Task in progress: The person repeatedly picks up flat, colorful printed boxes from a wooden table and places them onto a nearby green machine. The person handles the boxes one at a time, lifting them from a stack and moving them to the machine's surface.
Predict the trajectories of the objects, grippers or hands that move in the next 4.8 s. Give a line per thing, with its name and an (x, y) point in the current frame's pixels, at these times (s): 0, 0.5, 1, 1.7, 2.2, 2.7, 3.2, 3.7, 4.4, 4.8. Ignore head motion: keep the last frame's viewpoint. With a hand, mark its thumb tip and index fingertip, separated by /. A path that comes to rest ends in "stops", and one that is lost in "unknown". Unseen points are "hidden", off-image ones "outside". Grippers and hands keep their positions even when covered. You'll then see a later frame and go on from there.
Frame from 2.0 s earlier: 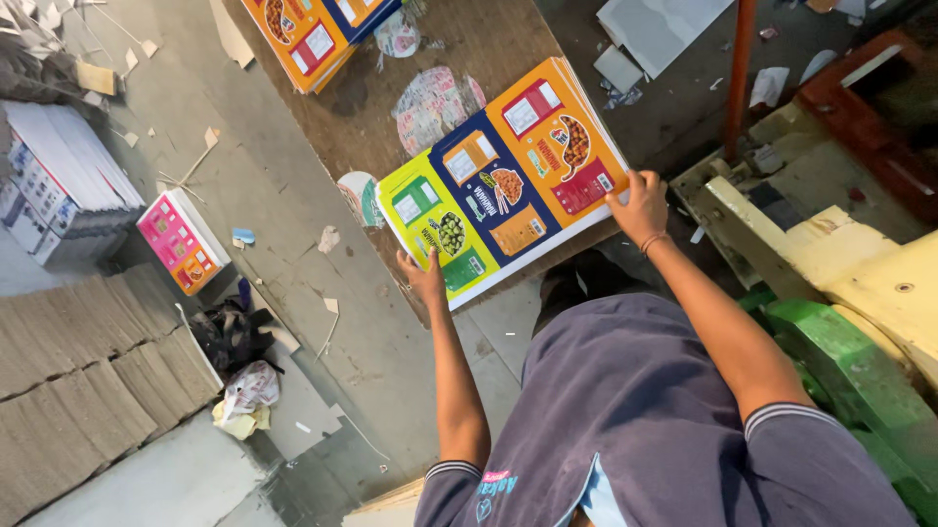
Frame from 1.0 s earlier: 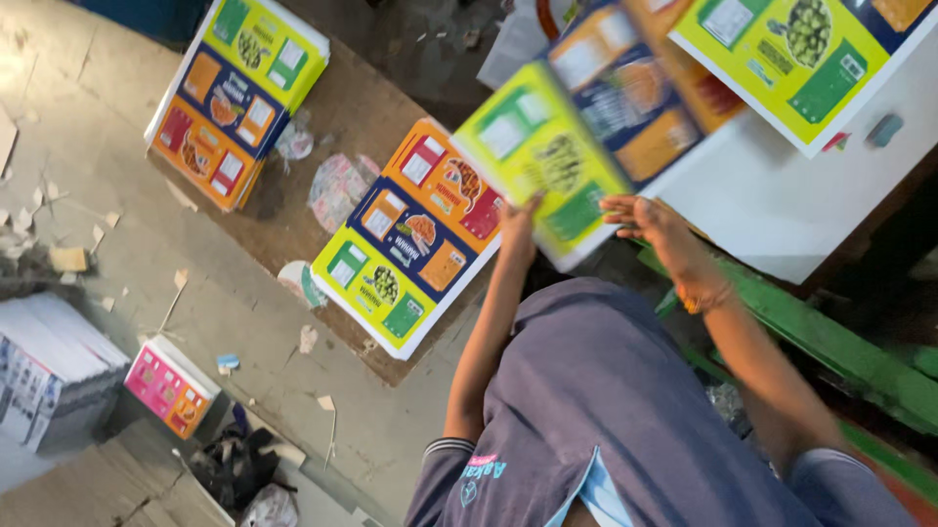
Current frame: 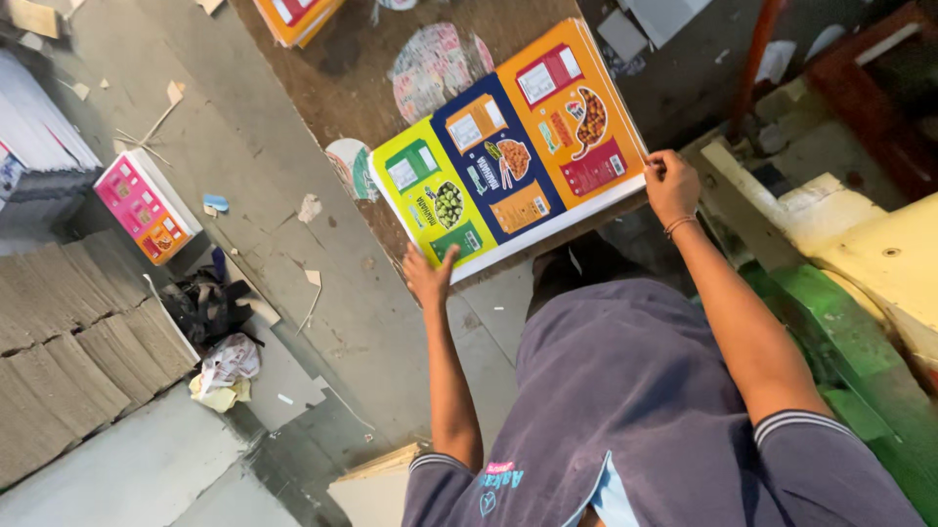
colorful printed box sheet: outside outside outside (631, 131) (519, 168) (505, 153) (517, 163) (517, 163) hidden hidden
colorful printed box sheet: hidden hidden hidden outside hidden hidden hidden outside (519, 142) (507, 149)
left hand: (460, 241)/(403, 234) (449, 271)/(421, 259) (448, 267)/(428, 249) (522, 182)/(510, 167) (416, 197)/(400, 191) (411, 216)/(395, 213) (411, 209)/(387, 204) (709, 192)/(697, 142) (413, 206)/(391, 196) (418, 218)/(387, 207)
right hand: (637, 164)/(649, 150) (625, 158)/(633, 152) outside (719, 201)/(710, 197) (627, 139)/(642, 129) (617, 181)/(641, 156) (701, 246)/(727, 215) (913, 163)/(888, 155) (667, 130)/(675, 124) (611, 155)/(650, 119)

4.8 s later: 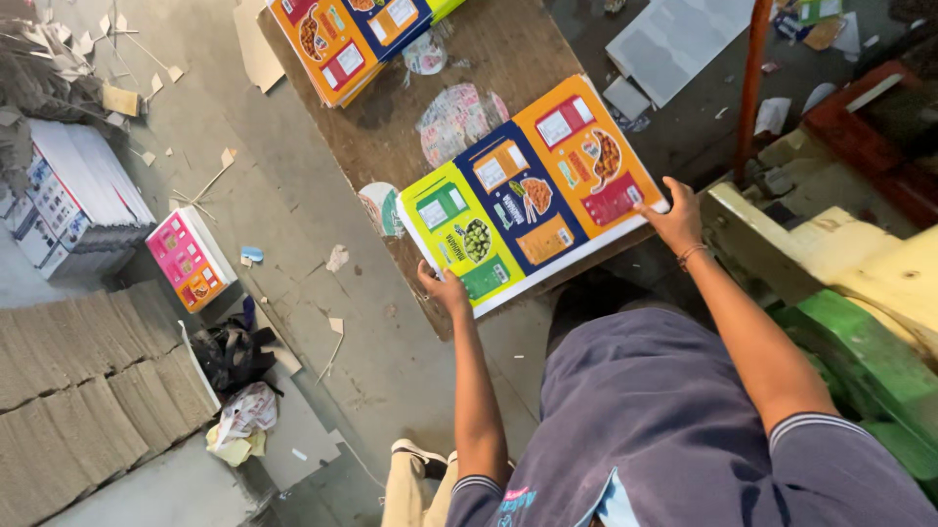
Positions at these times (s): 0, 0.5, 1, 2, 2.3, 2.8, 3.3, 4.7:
colorful printed box sheet: hidden hidden outside (528, 210) (526, 203) (525, 201) (525, 201) hidden
left hand: (443, 260)/(414, 250) (442, 250)/(408, 245) (497, 213)/(450, 210) (439, 260)/(431, 255) (443, 246)/(425, 233) (427, 240)/(389, 229) (564, 255)/(551, 229) (457, 253)/(421, 245)
right hand: (627, 198)/(662, 164) (631, 230)/(648, 192) outside (633, 206)/(645, 200) (631, 241)/(656, 192) (641, 223)/(649, 211) (860, 351)/(888, 299) (634, 192)/(648, 182)

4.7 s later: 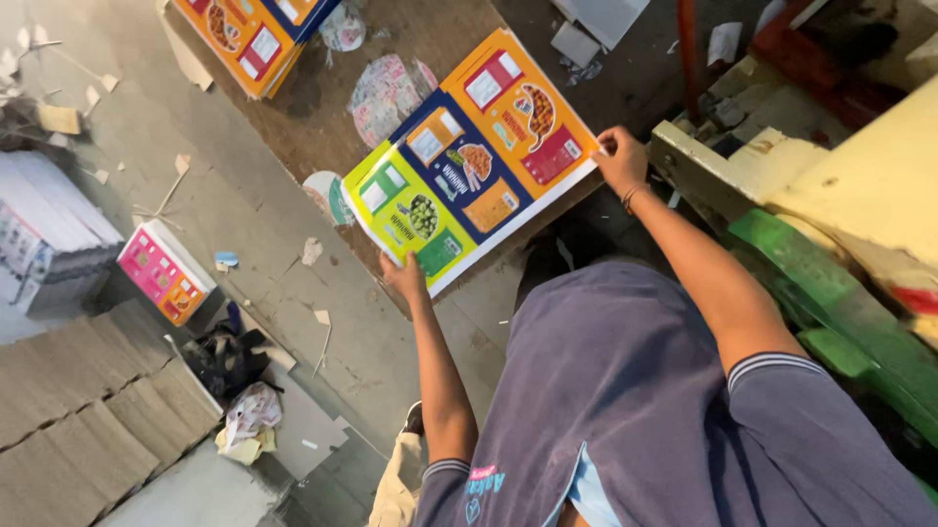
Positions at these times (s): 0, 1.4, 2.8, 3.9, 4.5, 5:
colorful printed box sheet: hidden outside (474, 164) (474, 170) hidden hidden
colorful printed box sheet: hidden hidden hidden (713, 25) (480, 168) (473, 171)
left hand: (412, 234)/(374, 231) (538, 204)/(512, 175) (398, 234)/(371, 236) (588, 160)/(577, 136) (388, 221)/(377, 216) (395, 223)/(365, 232)
right hand: (582, 144)/(595, 132) (883, 85)/outside (595, 159)/(602, 152) (705, 183)/(646, 175) (584, 138)/(599, 126) (572, 162)/(594, 137)

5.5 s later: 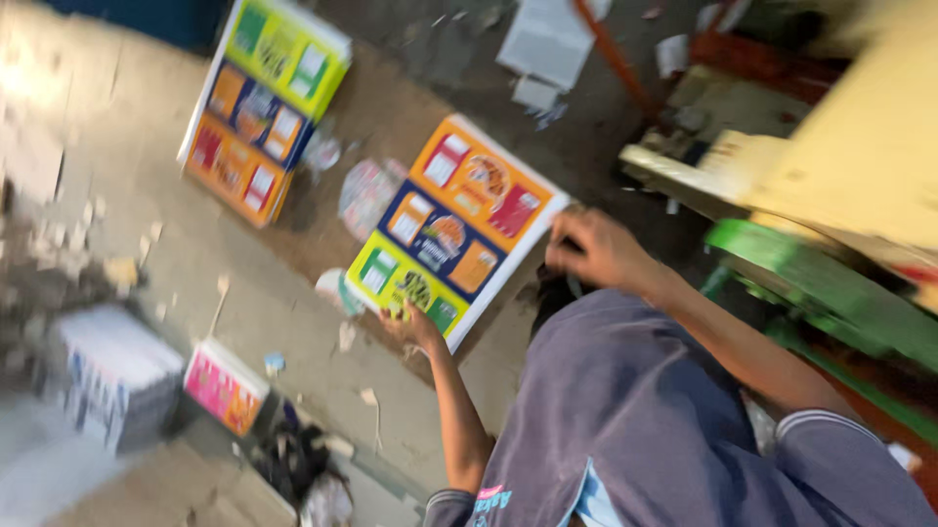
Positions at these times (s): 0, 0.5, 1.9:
left hand: (404, 290)/(374, 298) (580, 200)/(573, 176) (401, 306)/(367, 314)

